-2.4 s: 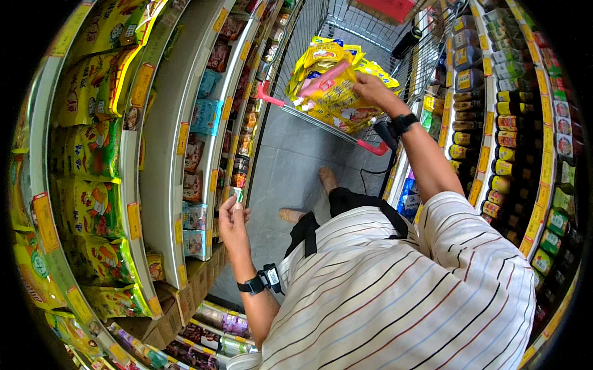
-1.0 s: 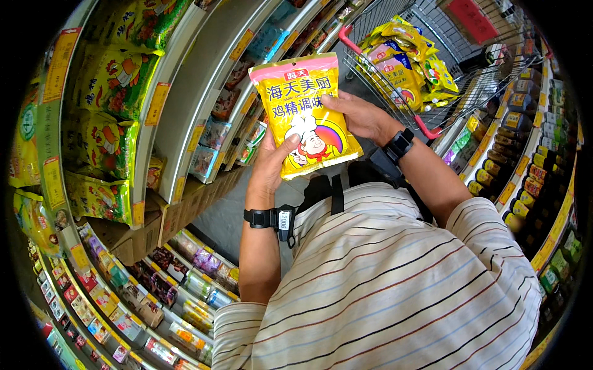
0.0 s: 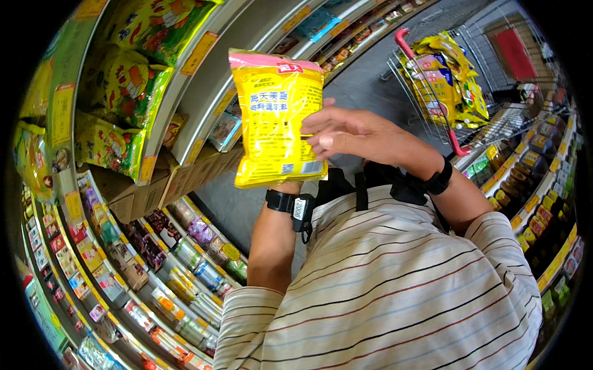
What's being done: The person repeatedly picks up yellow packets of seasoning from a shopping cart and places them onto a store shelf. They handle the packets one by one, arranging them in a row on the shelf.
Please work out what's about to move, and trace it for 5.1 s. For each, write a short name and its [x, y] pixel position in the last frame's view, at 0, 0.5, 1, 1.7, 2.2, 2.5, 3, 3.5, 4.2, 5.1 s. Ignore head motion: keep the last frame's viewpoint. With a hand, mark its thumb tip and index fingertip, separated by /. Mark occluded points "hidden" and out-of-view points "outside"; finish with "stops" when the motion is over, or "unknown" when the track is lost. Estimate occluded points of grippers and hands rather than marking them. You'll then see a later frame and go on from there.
yellow seasoning packet with pink top: [280, 120] [257, 138] [186, 149] [183, 149] [185, 136] [176, 136] stops
yellow spouted seasoning pouch: [435, 85] [435, 85] [435, 85] [435, 85] [435, 85] [435, 85] [435, 85] [434, 85] [474, 55] [403, 62]
left hand: [266, 110]/[312, 91] [243, 146]/[247, 136] [166, 155]/[166, 150] [173, 159]/[167, 160] [181, 144]/[178, 154] [229, 127]/[221, 121] [321, 85]/[307, 78] [336, 84]/[323, 79] [440, 68]/[428, 53] [385, 77]/[373, 69]
right hand: [324, 138]/[308, 124] [273, 151]/[266, 141] [200, 139]/[198, 129] [191, 136]/[195, 132] [228, 129]/[227, 124] [375, 34]/[363, 32] [442, 80]/[444, 79] [435, 87]/[438, 84] [490, 37]/[475, 27] [406, 65]/[388, 59]

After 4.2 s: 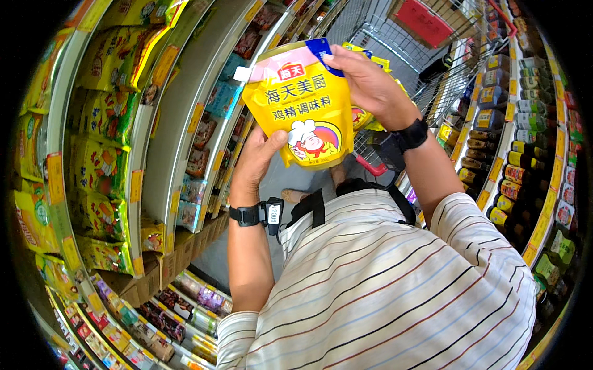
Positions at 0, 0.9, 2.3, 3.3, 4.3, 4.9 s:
yellow spouted seasoning pouch: [298, 105] [263, 138] [197, 184] [158, 189] [125, 200] [146, 181]
left hand: [286, 131]/[286, 111] [260, 154]/[257, 145] [202, 203]/[207, 202] [158, 208]/[163, 206] [142, 211]/[130, 207] [193, 190]/[187, 187]
right hand: [330, 54]/[313, 54] [278, 129]/[267, 128] [195, 179]/[198, 181] [186, 189]/[191, 188] [217, 194]/[218, 190] [311, 73]/[308, 71]

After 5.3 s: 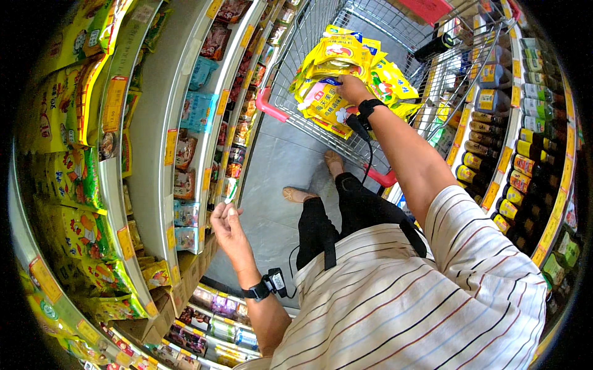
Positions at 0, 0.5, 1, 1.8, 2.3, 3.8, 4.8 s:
yellow spouted seasoning pouch: [326, 104] [323, 75] [280, 138] [214, 216] [224, 215] [132, 247] [143, 243]
left hand: [231, 209]/[224, 203] [268, 144]/[252, 127] [274, 165]/[270, 149] [212, 207]/[229, 172] [211, 220]/[223, 197] [133, 262]/[136, 262] [225, 213]/[221, 207]
right hand: [336, 90]/[337, 83] [348, 54]/[336, 49] [297, 103]/[284, 102] [254, 262]/[236, 253] [243, 243]/[234, 225] [168, 240]/[164, 232] [248, 120]/[245, 117]

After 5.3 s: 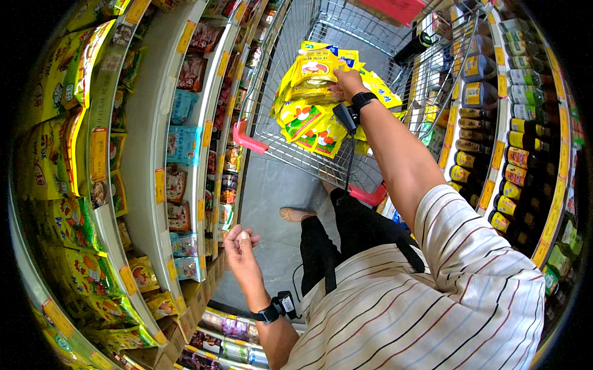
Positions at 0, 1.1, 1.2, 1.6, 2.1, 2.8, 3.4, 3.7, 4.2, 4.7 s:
yellow spouted seasoning pouch: [315, 71] [273, 149] [255, 174] [231, 213] [226, 218] [212, 225] [203, 247] [193, 263] [176, 275] [161, 270]
left hand: [243, 233]/[241, 227] [220, 175]/[244, 147] [226, 184]/[233, 161] [204, 219]/[212, 199] [207, 228]/[211, 211] [200, 237]/[201, 221] [201, 257]/[197, 241] [198, 270]/[198, 261] [179, 278]/[180, 271] [155, 272]/[160, 270]
right hand: [332, 71]/[333, 75] [357, 144]/[346, 139] [328, 170]/[316, 165] [280, 206]/[269, 201] [268, 211]/[257, 204] [257, 219]/[245, 210] [242, 233]/[232, 225] [226, 246]/[217, 239] [202, 253]/[199, 249] [174, 247]/[175, 239]

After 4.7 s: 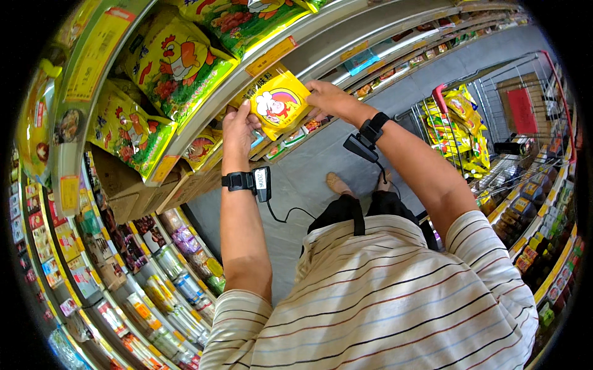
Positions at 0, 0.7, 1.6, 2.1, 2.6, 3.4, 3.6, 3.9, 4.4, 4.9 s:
yellow spouted seasoning pouch: [273, 100] [294, 96] [227, 47] [282, 44] stops
yellow spouted seasoning pouch: [461, 105] [461, 105] [461, 105] [461, 105] [460, 107] [491, 110] [496, 112] [462, 107] [435, 108] [405, 123]
left hand: [246, 100]/[249, 105] [254, 102]/[256, 105] [208, 58]/[203, 55] [282, 93]/[267, 91] [402, 123]/[392, 117] [429, 118]/[422, 115] [458, 107]/[452, 107] [455, 109]/[448, 98] [415, 113]/[410, 102] [390, 115]/[412, 120]
right hand: [306, 98]/[303, 95] [318, 114]/[317, 104] [306, 94]/[299, 87] [393, 108]/[386, 101] [471, 116]/[468, 120] [498, 127]/[497, 129] [509, 143]/[510, 144] [480, 140]/[481, 141] [458, 138]/[462, 141] [411, 194]/[412, 175]

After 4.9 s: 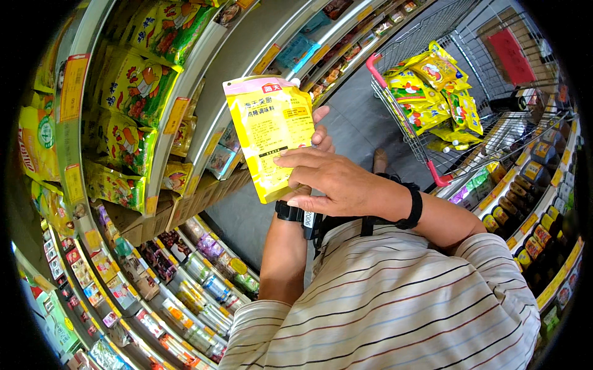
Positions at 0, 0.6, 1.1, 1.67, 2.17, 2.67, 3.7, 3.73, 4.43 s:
yellow spouted seasoning pouch: [273, 137] [255, 132] [221, 110] [172, 105] [176, 113] [201, 101] stops
yellow spouted seasoning pouch: [436, 68] [436, 68] [436, 68] [436, 68] [436, 68] [436, 68] [435, 71] [436, 70] [461, 83]
left hand: [288, 122]/[326, 113] [244, 144]/[248, 137] [210, 127]/[209, 123] [171, 119]/[170, 120] [169, 122]/[168, 121] [254, 126]/[251, 124] [316, 140]/[317, 138] [317, 140]/[318, 138] [364, 98]/[380, 100]
right hand: [296, 205]/[297, 184] [296, 139]/[285, 127] [263, 115]/[257, 104] [263, 123]/[258, 115] [290, 135]/[282, 128] [358, 82]/[351, 77] [436, 94]/[437, 96] [436, 92]/[436, 95] [494, 131]/[496, 129]

